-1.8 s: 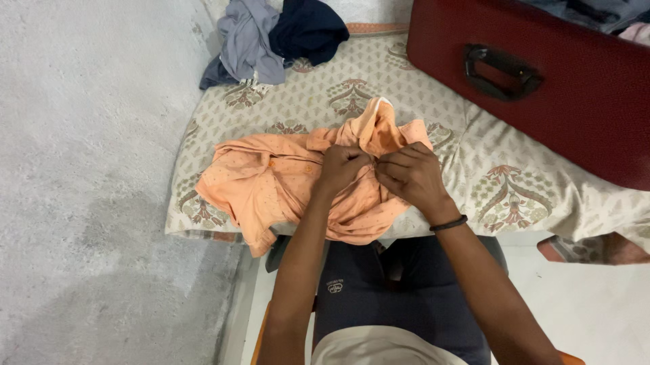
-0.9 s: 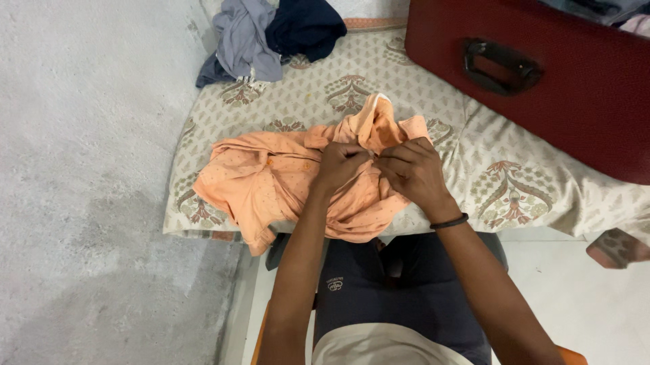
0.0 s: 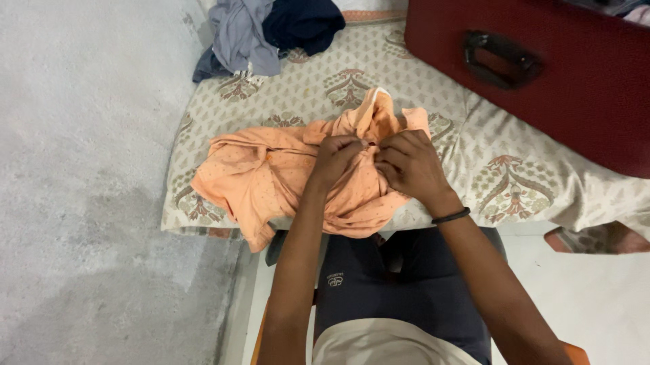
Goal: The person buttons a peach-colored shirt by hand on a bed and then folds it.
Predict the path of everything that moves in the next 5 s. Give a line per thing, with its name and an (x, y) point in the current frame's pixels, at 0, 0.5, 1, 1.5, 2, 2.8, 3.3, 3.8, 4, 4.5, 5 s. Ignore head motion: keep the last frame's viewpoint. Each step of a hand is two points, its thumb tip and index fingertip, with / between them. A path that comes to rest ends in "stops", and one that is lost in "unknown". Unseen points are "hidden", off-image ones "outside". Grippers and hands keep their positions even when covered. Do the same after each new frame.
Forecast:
peach-colored shirt: (307, 174) (308, 173) (307, 173) (307, 172) (306, 173) (307, 174) (309, 177) (338, 185) (367, 195) (361, 203) (366, 200)
left hand: (362, 144)/(365, 150) (373, 150)/(375, 149) (375, 151)/(377, 153) (373, 148)/(375, 154) (370, 142)/(373, 150) (361, 133)/(364, 143) (379, 171)/(369, 169) (343, 145)/(336, 138) (367, 147)/(348, 142) (362, 130)/(344, 128) (379, 138)/(380, 123)
right hand: (378, 166)/(380, 159) (382, 165)/(379, 159) (388, 162)/(379, 158) (388, 161)/(379, 156) (387, 161)/(379, 154) (382, 170)/(384, 159) (358, 215)/(369, 193) (402, 205)/(394, 188) (452, 158)/(450, 145) (384, 169)/(379, 151) (383, 154)/(384, 142)

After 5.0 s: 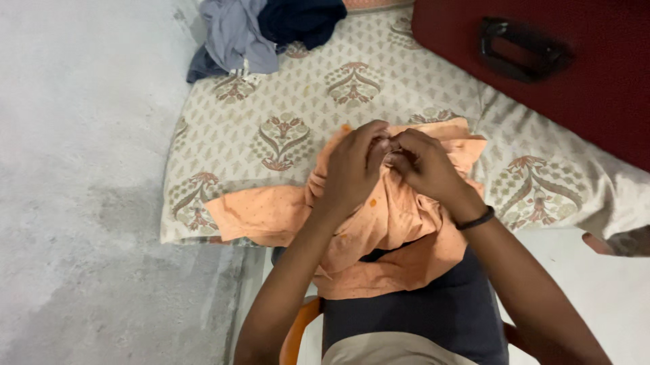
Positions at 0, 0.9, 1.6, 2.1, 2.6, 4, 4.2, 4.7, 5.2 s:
left hand: (383, 144)/(383, 127) (377, 167)/(376, 166) (373, 164)/(373, 164) (378, 168)/(379, 158) (374, 174)/(376, 166) (378, 175)/(372, 169) (377, 174)/(375, 170) (369, 162)/(366, 162) (365, 155)/(369, 155)
right hand: (388, 160)/(389, 147) (385, 175)/(389, 165) (388, 162)/(394, 160) (387, 163)/(394, 158) (380, 179)/(388, 163) (388, 174)/(391, 168) (388, 174)/(388, 168) (391, 176)/(387, 171) (389, 165)/(393, 160)

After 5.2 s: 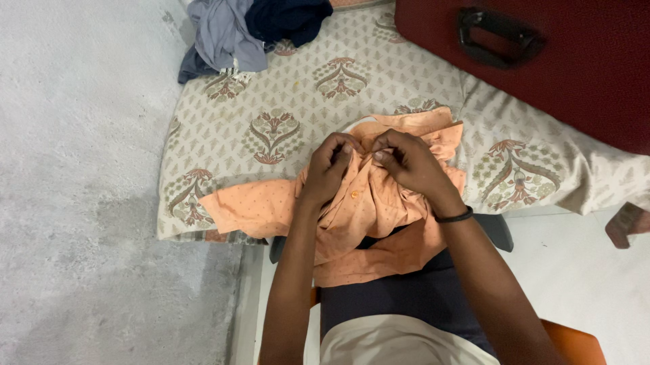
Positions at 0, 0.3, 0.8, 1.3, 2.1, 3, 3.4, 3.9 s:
peach-colored shirt: (359, 200) (358, 199) (357, 200) (357, 197) (361, 202) (392, 192) stops
left hand: (351, 148)/(355, 148) (325, 135)/(332, 140) (342, 139)/(342, 142) (334, 139)/(340, 148) (362, 165)/(355, 169) (370, 144)/(373, 146) (368, 147)/(370, 146) (367, 152)/(369, 146)
right hand: (374, 157)/(377, 151) (366, 176)/(368, 159) (368, 180)/(376, 183) (346, 191)/(355, 178) (361, 180)/(367, 179) (379, 149)/(383, 146) (373, 163)/(382, 157) (369, 165)/(379, 152)

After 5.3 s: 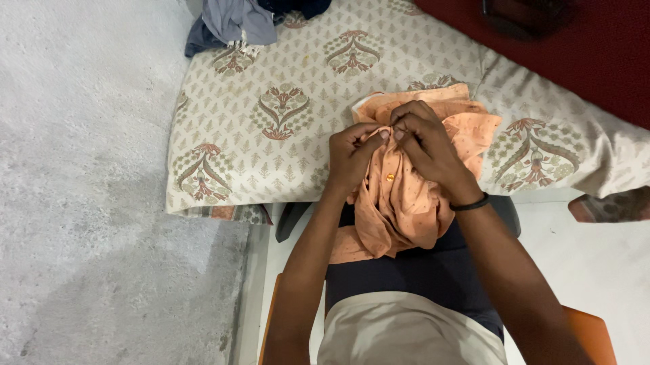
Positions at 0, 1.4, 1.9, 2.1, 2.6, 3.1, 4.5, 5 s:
left hand: (384, 133)/(387, 129) (378, 136)/(383, 135) (384, 132)/(389, 131) (379, 129)/(386, 126) (372, 138)/(385, 136) (387, 146)/(385, 141) (384, 147)/(395, 135) (398, 156)/(398, 144)
right hand: (399, 134)/(398, 132) (393, 143)/(393, 141) (400, 137)/(403, 138) (412, 127)/(410, 131) (396, 140)/(400, 124) (417, 121)/(421, 123) (408, 139)/(406, 138) (404, 138)/(407, 141)

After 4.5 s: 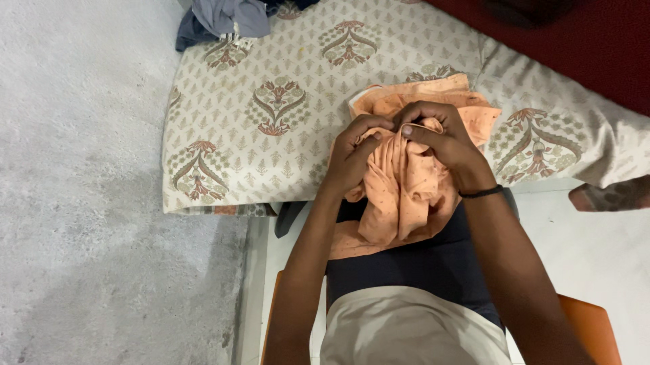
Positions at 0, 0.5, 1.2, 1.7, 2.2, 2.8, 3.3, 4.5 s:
left hand: (379, 139)/(390, 127) (393, 148)/(393, 136) (387, 139)/(389, 139) (387, 138)/(388, 139) (397, 143)/(388, 141) (397, 140)/(388, 131) (394, 137)/(385, 128) (388, 134)/(383, 130)

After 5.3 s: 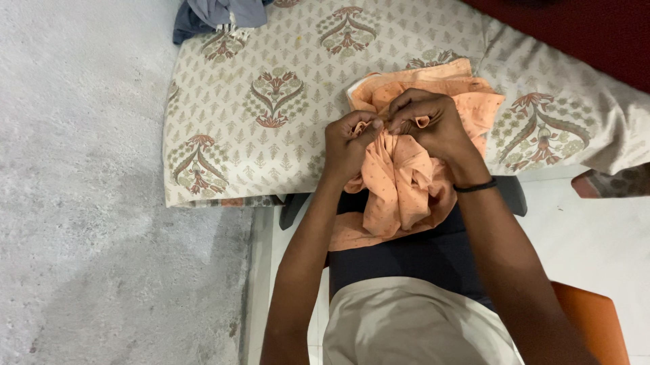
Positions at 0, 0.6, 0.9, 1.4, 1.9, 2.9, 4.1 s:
right hand: (389, 132)/(389, 124) (387, 136)/(388, 127) (390, 134)/(389, 128) (391, 136)/(390, 130) (385, 135)/(387, 126) (407, 108)/(409, 108) (413, 107)/(421, 102)

